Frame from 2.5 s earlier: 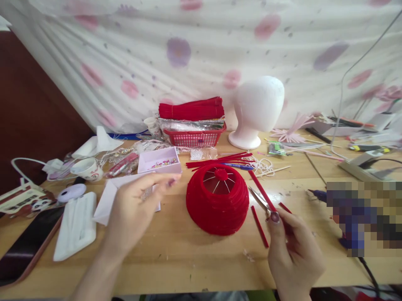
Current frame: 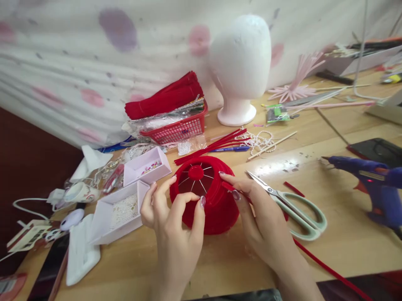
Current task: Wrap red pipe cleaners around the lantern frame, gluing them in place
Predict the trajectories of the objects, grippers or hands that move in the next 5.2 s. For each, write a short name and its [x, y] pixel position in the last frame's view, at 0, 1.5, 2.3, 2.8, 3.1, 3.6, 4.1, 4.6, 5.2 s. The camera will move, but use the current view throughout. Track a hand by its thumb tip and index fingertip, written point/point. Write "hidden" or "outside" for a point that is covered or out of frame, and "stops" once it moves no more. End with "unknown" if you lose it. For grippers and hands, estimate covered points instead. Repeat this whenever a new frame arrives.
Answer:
long red pipe cleaner: [300, 246] [297, 242] [192, 247] [179, 247] [185, 251] [180, 251] [186, 255] [186, 270] [190, 263]
left hand: [193, 201]/[196, 201] [187, 202]/[195, 197] [185, 242]/[181, 237] [176, 247]/[172, 242] [186, 252]/[182, 243] [186, 250]/[181, 248] [191, 254]/[180, 255] [184, 265]/[180, 266] [189, 266]/[179, 272]
right hand: [234, 194]/[223, 177] [232, 197]/[221, 183] [211, 260]/[181, 254] [192, 259]/[161, 253] [195, 255]/[178, 252] [196, 255]/[172, 254] [201, 256]/[177, 255] [197, 263]/[176, 264] [202, 258]/[190, 266]

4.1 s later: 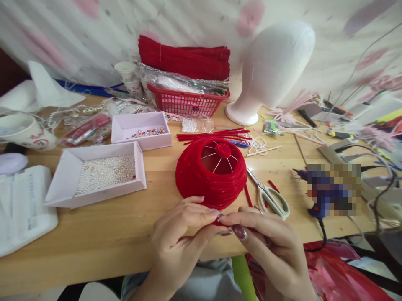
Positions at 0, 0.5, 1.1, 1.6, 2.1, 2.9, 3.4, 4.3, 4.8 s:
long red pipe cleaner: [221, 223] [227, 236] [226, 231] [249, 224] [239, 203] [238, 179] [246, 177] [229, 178] [228, 178]
left hand: [222, 223]/[218, 223] [224, 232]/[223, 233] [223, 233]/[221, 238] [228, 235]/[231, 228] [241, 205]/[232, 206] [207, 174]/[210, 164] [212, 170]/[214, 166] [212, 176]/[217, 175] [215, 175]/[216, 180]
right hand: [233, 226]/[219, 222] [234, 230]/[218, 231] [235, 227]/[228, 233] [240, 225]/[237, 232] [252, 201]/[244, 207] [234, 182]/[238, 192] [238, 181]/[239, 192] [242, 171]/[228, 174] [248, 171]/[232, 178]

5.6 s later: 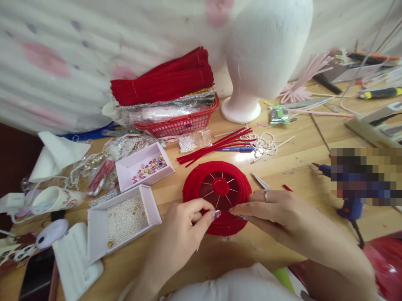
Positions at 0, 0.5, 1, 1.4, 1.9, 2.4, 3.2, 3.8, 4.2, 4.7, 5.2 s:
long red pipe cleaner: [225, 214] [226, 212] [227, 214] [226, 214] [223, 214] [217, 255] [220, 277] [205, 270] [202, 266] [203, 267] [208, 276]
blue hot glue gun: [351, 186] [351, 186] [351, 186] [351, 186] [351, 186] [351, 186] [371, 186] [285, 264] [285, 259] [285, 258] [334, 270]
left hand: [214, 210]/[214, 220] [216, 210]/[217, 215] [214, 210]/[215, 220] [217, 212]/[217, 220] [209, 213]/[210, 215] [206, 244]/[205, 245] [191, 243]/[190, 240] [196, 226]/[191, 228] [194, 225]/[191, 227] [195, 226]/[193, 229] [197, 232]/[195, 228]
right hand: [250, 208]/[230, 212] [249, 208]/[229, 211] [249, 211]/[228, 211] [249, 216]/[227, 214] [243, 217]/[227, 213] [226, 265]/[213, 256] [340, 183]/[337, 191] [252, 259]/[267, 256] [254, 255]/[268, 257] [252, 252]/[264, 253] [280, 255]/[289, 248]

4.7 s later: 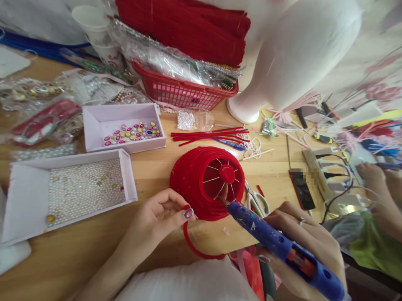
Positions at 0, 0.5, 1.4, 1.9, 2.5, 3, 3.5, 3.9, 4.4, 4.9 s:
long red pipe cleaner: [197, 253] [201, 261] outside [230, 279] [254, 232] [247, 217] stops
blue hot glue gun: [283, 247] [327, 261] [288, 184] stops
left hand: [192, 210]/[185, 212] [194, 217]/[189, 212] outside/[249, 282] [236, 286]/[242, 290] [198, 224]/[203, 227] [201, 211]/[212, 202] [207, 205]/[210, 191] [207, 204]/[212, 191] [212, 201]/[214, 200] [212, 199]/[212, 201]
right hand: [254, 240]/[263, 242] [285, 245]/[288, 239] [278, 299]/[260, 236] [225, 287]/[229, 294] [240, 226]/[240, 230] [234, 212]/[231, 213] [237, 210]/[233, 218] [239, 210]/[235, 219] [240, 211]/[235, 217] [243, 208]/[235, 215]

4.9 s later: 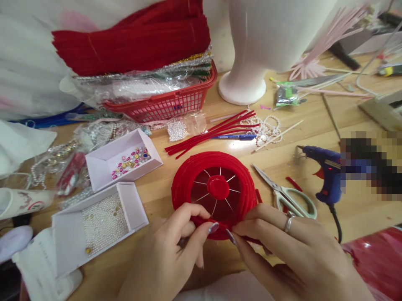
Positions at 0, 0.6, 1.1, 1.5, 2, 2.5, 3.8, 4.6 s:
long red pipe cleaner: [250, 239] [249, 236] [253, 242] [253, 241] [252, 237] [263, 243] [278, 222] [285, 199]
left hand: [205, 220]/[208, 221] [208, 222]/[212, 227] [207, 221]/[216, 228] [212, 221]/[219, 235] [208, 220]/[214, 218] [197, 219]/[211, 223] [186, 237]/[202, 229] [239, 240]/[233, 213]
right hand: [243, 230]/[235, 239] [248, 230]/[238, 238] [246, 231]/[238, 243] [244, 233]/[237, 241] [242, 227]/[238, 238] [237, 229]/[241, 236] [287, 220]/[260, 216] [286, 209]/[246, 213]

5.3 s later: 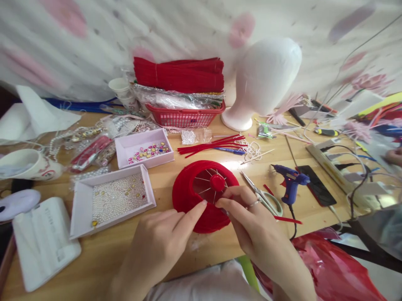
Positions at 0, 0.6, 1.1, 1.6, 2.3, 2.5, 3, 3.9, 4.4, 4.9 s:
long red pipe cleaner: [234, 205] [234, 208] [244, 203] [249, 202] [249, 201] [249, 200] [248, 199] [247, 201] [249, 200] [258, 203]
left hand: [186, 215]/[204, 202] [204, 212]/[210, 201] [206, 215]/[212, 200] [195, 204]/[199, 190] [201, 198]/[202, 196] [201, 197]/[201, 197] [202, 198]/[201, 198] [200, 197]/[200, 200] [203, 203]/[203, 200] [196, 181]/[204, 183]
right hand: [235, 211]/[214, 205] [238, 209]/[219, 208] [248, 207]/[225, 207] [245, 206]/[225, 205] [248, 207]/[228, 205] [249, 203]/[230, 204] [246, 200]/[230, 207] [242, 207]/[226, 209] [241, 202]/[231, 208] [252, 209]/[230, 203]

